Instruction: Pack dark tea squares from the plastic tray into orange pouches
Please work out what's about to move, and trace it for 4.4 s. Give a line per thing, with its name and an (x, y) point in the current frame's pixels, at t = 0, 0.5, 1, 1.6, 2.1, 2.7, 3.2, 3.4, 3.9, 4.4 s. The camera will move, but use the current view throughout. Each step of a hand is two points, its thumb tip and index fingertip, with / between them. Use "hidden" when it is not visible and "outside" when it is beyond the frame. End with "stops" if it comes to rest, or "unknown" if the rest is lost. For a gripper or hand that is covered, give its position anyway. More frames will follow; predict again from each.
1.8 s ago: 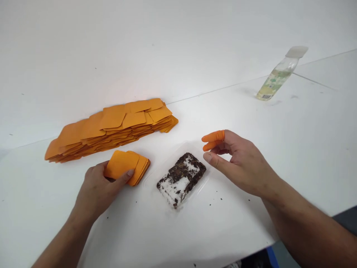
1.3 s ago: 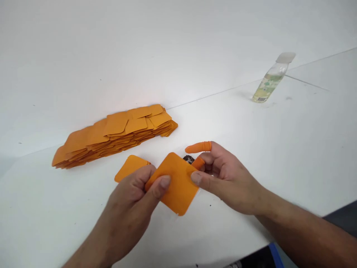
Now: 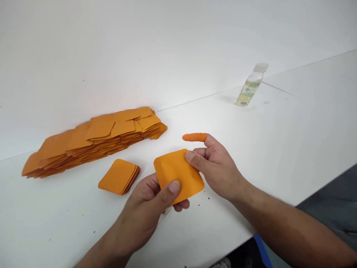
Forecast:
orange foil-lined pouch: (178, 176) (160, 161) (160, 162) (182, 178) (175, 190) (81, 180) (94, 188) (119, 186) (136, 187) (137, 189)
dark tea square: hidden hidden hidden hidden hidden (164, 180) (163, 174) (167, 155) (172, 155) (157, 190)
left hand: (179, 178)/(185, 187) (166, 165)/(172, 181) (170, 168)/(179, 181) (165, 163)/(174, 182) (170, 188)/(175, 161) (113, 169)/(95, 158) (126, 179)/(108, 168) (134, 185)/(132, 167) (142, 188)/(147, 168) (153, 191)/(150, 173)
right hand: (186, 149)/(184, 139) (174, 185)/(176, 145) (180, 173)/(178, 142) (172, 179)/(177, 146) (171, 183)/(161, 148) (171, 177)/(162, 174) (173, 171)/(163, 170) (173, 149)/(163, 146) (181, 159)/(169, 149) (166, 191)/(153, 168)

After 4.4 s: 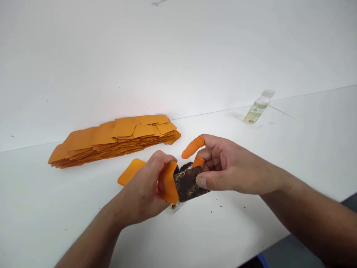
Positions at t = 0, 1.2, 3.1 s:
orange foil-lined pouch: (169, 182) (182, 175) hidden
dark tea square: (191, 183) (188, 163) hidden
clear plastic tray: (180, 195) (180, 195) (181, 184)
left hand: (174, 189)/(175, 171) (185, 183)/(180, 164) (105, 146)/(93, 156)
right hand: (199, 184)/(187, 164) (186, 168)/(179, 147) (201, 164)/(199, 153)

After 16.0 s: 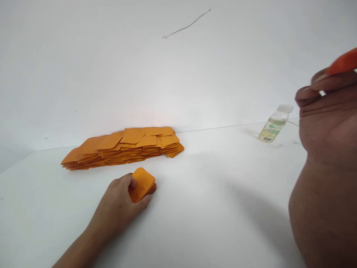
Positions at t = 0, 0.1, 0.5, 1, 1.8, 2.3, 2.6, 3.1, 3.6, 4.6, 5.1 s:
small stack of orange pouches: (142, 185) (144, 186) (149, 182) (150, 182) (150, 183) (151, 182) (152, 182) stops
flat orange pouch: (176, 150) (176, 150) (176, 150) (167, 153) hidden hidden hidden hidden hidden hidden hidden
left hand: (146, 193)/(133, 192) (148, 193)/(136, 190) (155, 189)/(142, 186) (155, 189)/(142, 188) (154, 191)/(143, 188) (155, 191)/(144, 188) (156, 191)/(148, 185) (157, 191)/(151, 181) (157, 191)/(151, 181) stops
right hand: (346, 60)/outside (290, 74)/(293, 61) (184, 133)/(186, 130) (168, 143)/(171, 139) (166, 155)/(172, 132) (168, 151)/(170, 131) (147, 140)/(149, 132) (132, 148)/(134, 142) (128, 148)/(131, 141) (153, 149)/(153, 141) (159, 133)/(161, 124)

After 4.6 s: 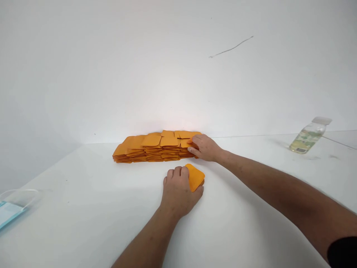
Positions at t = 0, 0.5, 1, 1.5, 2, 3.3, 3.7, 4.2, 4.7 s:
small stack of orange pouches: (193, 178) (194, 177) (193, 177) (193, 177) (194, 178) (206, 186) stops
left hand: (198, 186)/(190, 179) (198, 186)/(190, 179) (197, 185)/(189, 178) (197, 185)/(189, 179) (197, 185)/(189, 180) (208, 197)/(199, 189) (209, 200)/(199, 189) stops
right hand: (188, 149)/(187, 143) (195, 135)/(196, 127) (201, 159)/(209, 131) (198, 158)/(204, 133) (197, 152)/(198, 140) (215, 134)/(215, 131) (190, 128)/(193, 125) (182, 131)/(184, 128) unknown

